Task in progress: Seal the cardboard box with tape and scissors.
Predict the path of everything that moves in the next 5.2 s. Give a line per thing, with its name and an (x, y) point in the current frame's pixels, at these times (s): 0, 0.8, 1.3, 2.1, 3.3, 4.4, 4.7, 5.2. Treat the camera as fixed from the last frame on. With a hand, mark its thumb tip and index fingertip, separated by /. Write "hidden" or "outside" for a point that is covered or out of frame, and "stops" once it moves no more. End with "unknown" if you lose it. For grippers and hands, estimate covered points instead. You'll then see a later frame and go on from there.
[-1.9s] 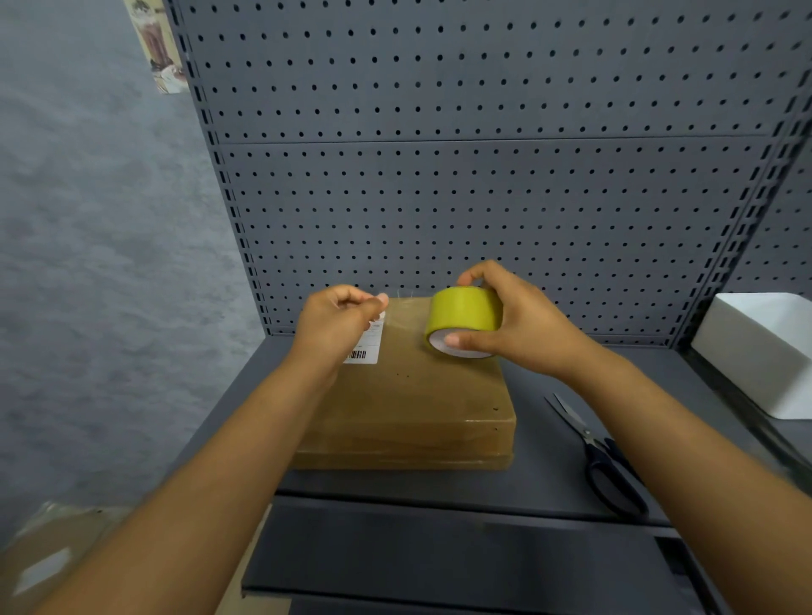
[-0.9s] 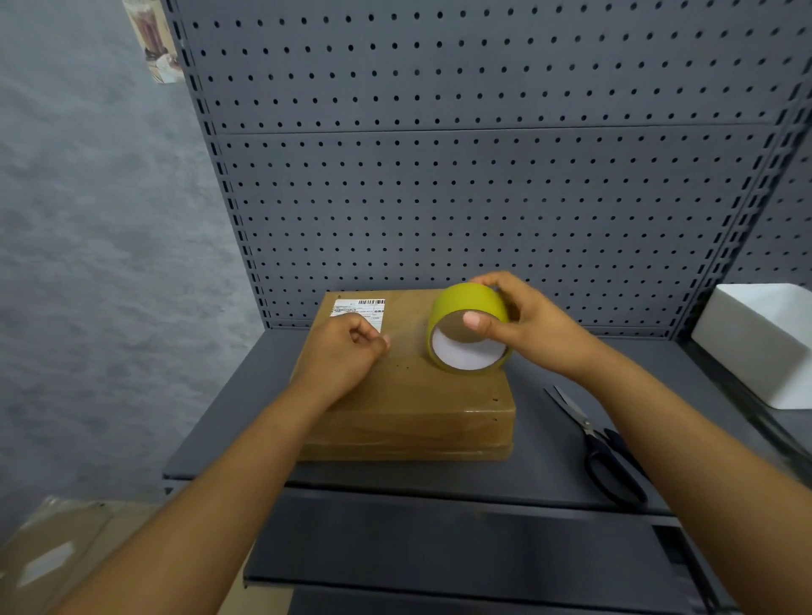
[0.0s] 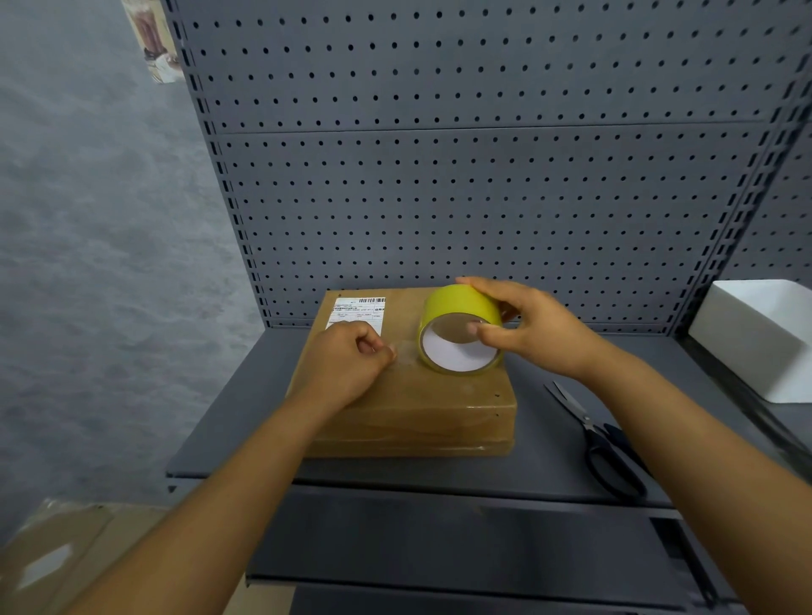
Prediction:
brown cardboard box with label: (409, 374) (409, 374) (409, 374) (409, 374) (409, 374) (407, 388) (408, 398) (399, 395)
left hand: (393, 347)/(385, 356) (384, 351)/(380, 358) (363, 345)/(363, 333) (433, 406)/(424, 348) (437, 406)/(427, 350) (483, 390)/(444, 371) (457, 347)/(456, 321) (449, 335)/(453, 322)
right hand: (466, 326)/(457, 279) (460, 321)/(449, 275) (464, 323)/(454, 278) (457, 325)/(452, 277) (470, 318)/(437, 282) (484, 314)/(474, 286) (489, 314)/(480, 292) (588, 388)/(593, 383)

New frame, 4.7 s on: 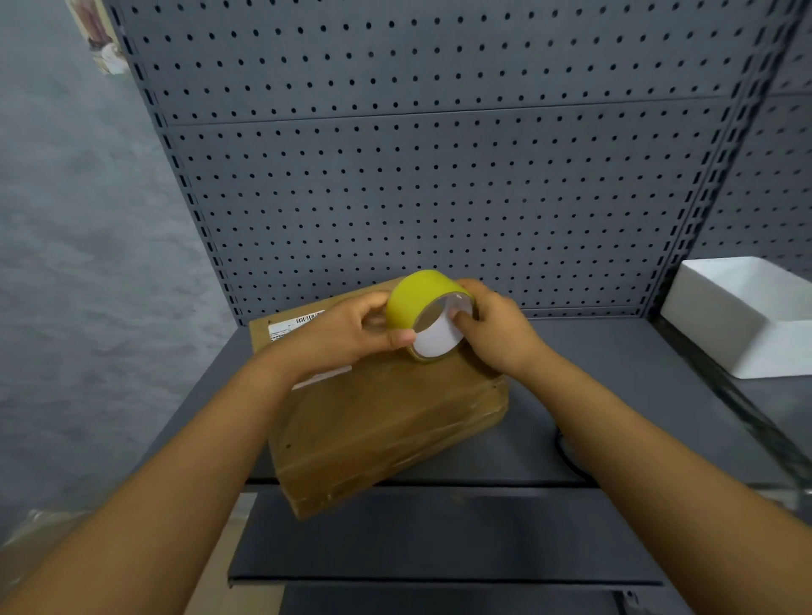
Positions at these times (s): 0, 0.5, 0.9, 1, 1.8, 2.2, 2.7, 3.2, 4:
yellow tape roll: (429, 314) (433, 315) (437, 317) (440, 316) (437, 315) (443, 313) (444, 314) (442, 312) (449, 309)
black-handled scissors: (563, 446) (563, 446) (543, 429) (534, 433) (445, 479) (378, 470) (378, 429) (391, 423) (526, 437)
left hand: (418, 337)/(421, 310) (407, 324)/(419, 312) (401, 323)/(421, 309) (401, 320)/(420, 309) (407, 313)/(416, 310) (408, 312)/(421, 302) (407, 310)/(418, 298) (410, 312)/(420, 304) (422, 309)/(433, 308)
right hand: (455, 302)/(446, 280) (557, 372)/(563, 367) (563, 443)/(594, 424) (559, 440)/(591, 430) (493, 433)/(536, 428) (454, 444)/(484, 423) (431, 421)/(466, 395) (429, 428)/(472, 393) (554, 433)/(571, 428)

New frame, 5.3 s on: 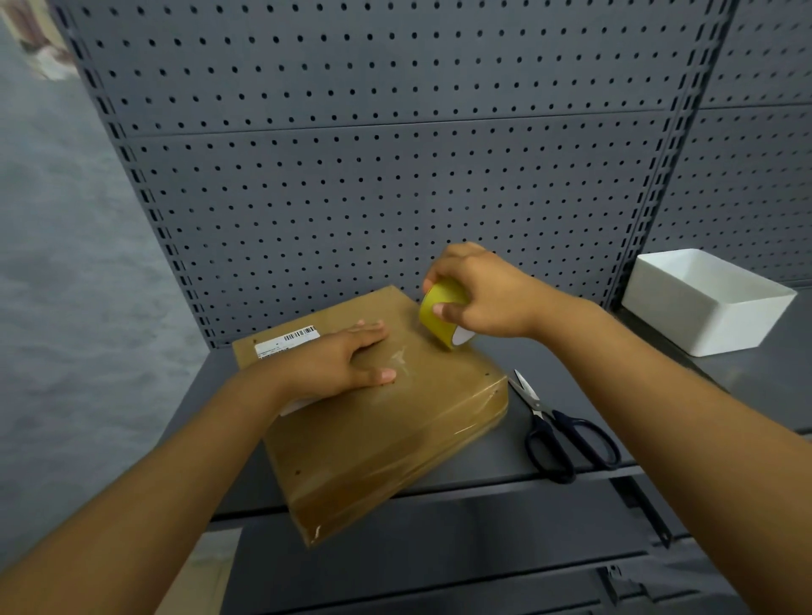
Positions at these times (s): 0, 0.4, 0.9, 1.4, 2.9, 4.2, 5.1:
yellow tape roll: (447, 314) (461, 309) (461, 298) (513, 310) (545, 336) stops
brown cardboard box with label: (370, 406) (370, 406) (370, 406) (371, 411) (358, 395) (365, 396) (365, 396)
left hand: (398, 376)/(392, 326) (397, 380)/(389, 329) (394, 378)/(387, 329) (385, 385)/(392, 334) (356, 386)/(356, 351) (357, 388)/(364, 353) (358, 392)/(357, 361)
right hand: (434, 304)/(422, 284) (446, 294)/(435, 281) (464, 276)/(456, 270) (516, 317)/(526, 307) (383, 387)/(380, 358) (373, 384)/(383, 342) (369, 395)/(370, 356)

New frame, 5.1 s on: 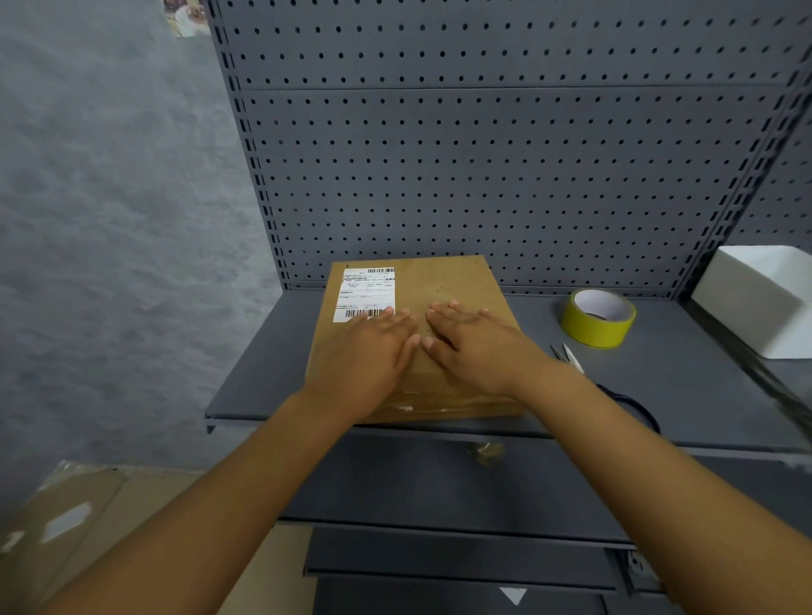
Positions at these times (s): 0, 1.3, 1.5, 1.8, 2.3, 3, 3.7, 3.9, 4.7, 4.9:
left hand: (415, 333)/(416, 308) (413, 374)/(419, 324) (413, 375)/(422, 330) (416, 366)/(421, 320) (332, 337)/(314, 309) (343, 341)/(337, 310) (360, 249)/(355, 262) (359, 259)/(362, 268) (362, 243)/(352, 252) (427, 285)/(432, 275)
right hand: (424, 338)/(428, 307) (428, 361)/(421, 326) (437, 352)/(428, 325) (470, 346)/(461, 318) (518, 346)/(521, 318) (511, 324)/(504, 310) (481, 250)/(483, 264) (480, 259)/(476, 267) (475, 252)/(482, 249) (441, 287)/(432, 281)

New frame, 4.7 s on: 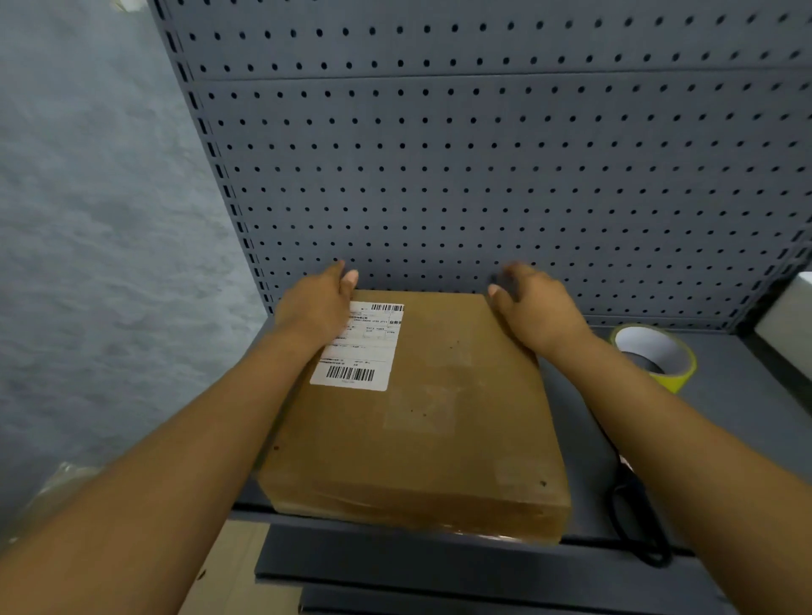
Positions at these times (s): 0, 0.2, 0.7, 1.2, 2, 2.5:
brown cardboard box with label: (416, 413) (416, 413) (416, 413) (416, 413) (416, 413) (359, 400)
left hand: (354, 269)/(344, 276) (432, 334)/(439, 315) (441, 367)/(449, 326) (413, 375)/(418, 331) (378, 392)/(358, 342) (272, 444)/(238, 355)
right hand: (494, 282)/(502, 274) (450, 339)/(439, 324) (460, 358)/(456, 321) (443, 386)/(445, 341) (417, 418)/(462, 340) (373, 468)/(461, 356)

